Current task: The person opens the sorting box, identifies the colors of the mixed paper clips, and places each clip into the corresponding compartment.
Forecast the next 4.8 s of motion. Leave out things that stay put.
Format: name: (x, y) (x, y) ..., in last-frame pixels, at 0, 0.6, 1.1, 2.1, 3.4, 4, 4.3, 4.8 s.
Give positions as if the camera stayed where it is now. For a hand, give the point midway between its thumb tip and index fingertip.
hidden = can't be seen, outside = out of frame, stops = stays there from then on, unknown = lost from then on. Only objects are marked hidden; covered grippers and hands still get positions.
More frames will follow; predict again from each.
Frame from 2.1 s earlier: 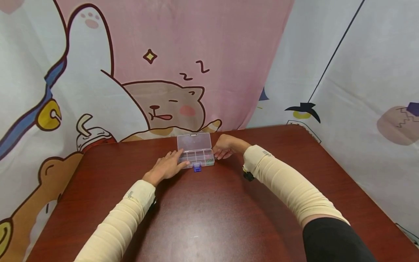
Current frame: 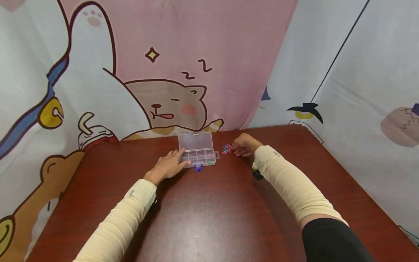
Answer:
right hand: (237, 149) (237, 150) (239, 150) (228, 147) (222, 146) (232, 145) stops

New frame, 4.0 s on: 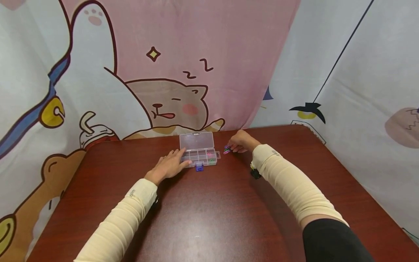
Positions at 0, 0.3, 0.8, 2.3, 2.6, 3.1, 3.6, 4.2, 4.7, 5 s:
pink paper clip: (228, 145) (228, 145) (229, 144) (226, 143) (218, 138) (212, 149) (211, 151) hidden hidden hidden
right hand: (234, 145) (236, 145) (237, 146) (232, 143) (225, 139) (217, 149) (217, 150) (220, 148) (230, 149) (233, 150)

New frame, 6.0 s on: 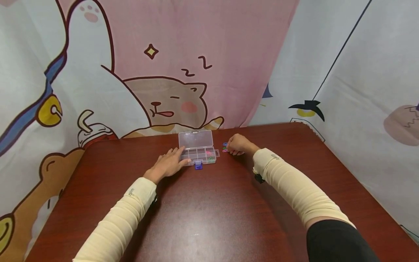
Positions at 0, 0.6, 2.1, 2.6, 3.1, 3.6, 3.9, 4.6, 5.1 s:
pink paper clip: (226, 151) (226, 151) (211, 151) hidden hidden hidden hidden hidden hidden
blue paper clip: hidden hidden hidden hidden (226, 150) (226, 150) (226, 150) (223, 145) (211, 148)
right hand: (233, 150) (233, 150) (218, 148) (220, 145) (232, 146) (234, 150) (234, 151) (230, 149) (217, 149)

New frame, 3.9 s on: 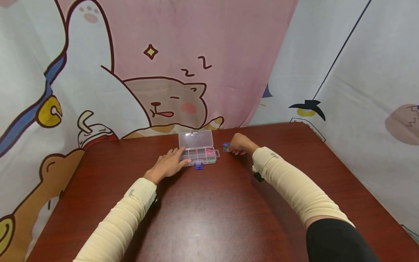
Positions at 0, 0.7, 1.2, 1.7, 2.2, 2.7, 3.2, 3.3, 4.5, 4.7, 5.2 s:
blue paper clip: (227, 150) (223, 146) (211, 148) (205, 150) (204, 150) hidden hidden hidden hidden hidden hidden
right hand: (234, 151) (231, 149) (217, 149) (213, 150) (211, 149) (215, 139) (237, 139) (238, 140) (233, 146) (233, 146) (228, 141)

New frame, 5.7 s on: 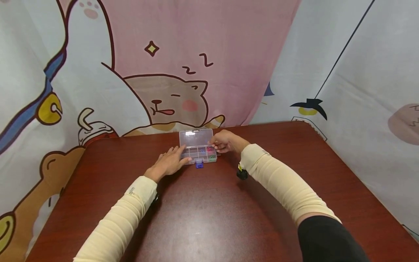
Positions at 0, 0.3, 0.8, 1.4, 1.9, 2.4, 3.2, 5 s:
blue paper clip: (227, 145) (227, 145) (227, 145) (227, 145) (227, 145) (227, 145) (227, 145) (207, 148)
right hand: (214, 144) (211, 147) (211, 147) (214, 144) (229, 139) (234, 146) (235, 147) (214, 146)

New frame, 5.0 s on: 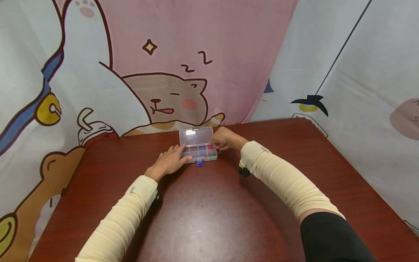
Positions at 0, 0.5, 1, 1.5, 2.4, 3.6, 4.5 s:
green paper clip: (227, 145) (227, 145) (227, 145) (227, 145) (226, 145) (216, 143) (214, 152)
right hand: (215, 145) (219, 143) (232, 143) (236, 144) (234, 147) (221, 143) (220, 149)

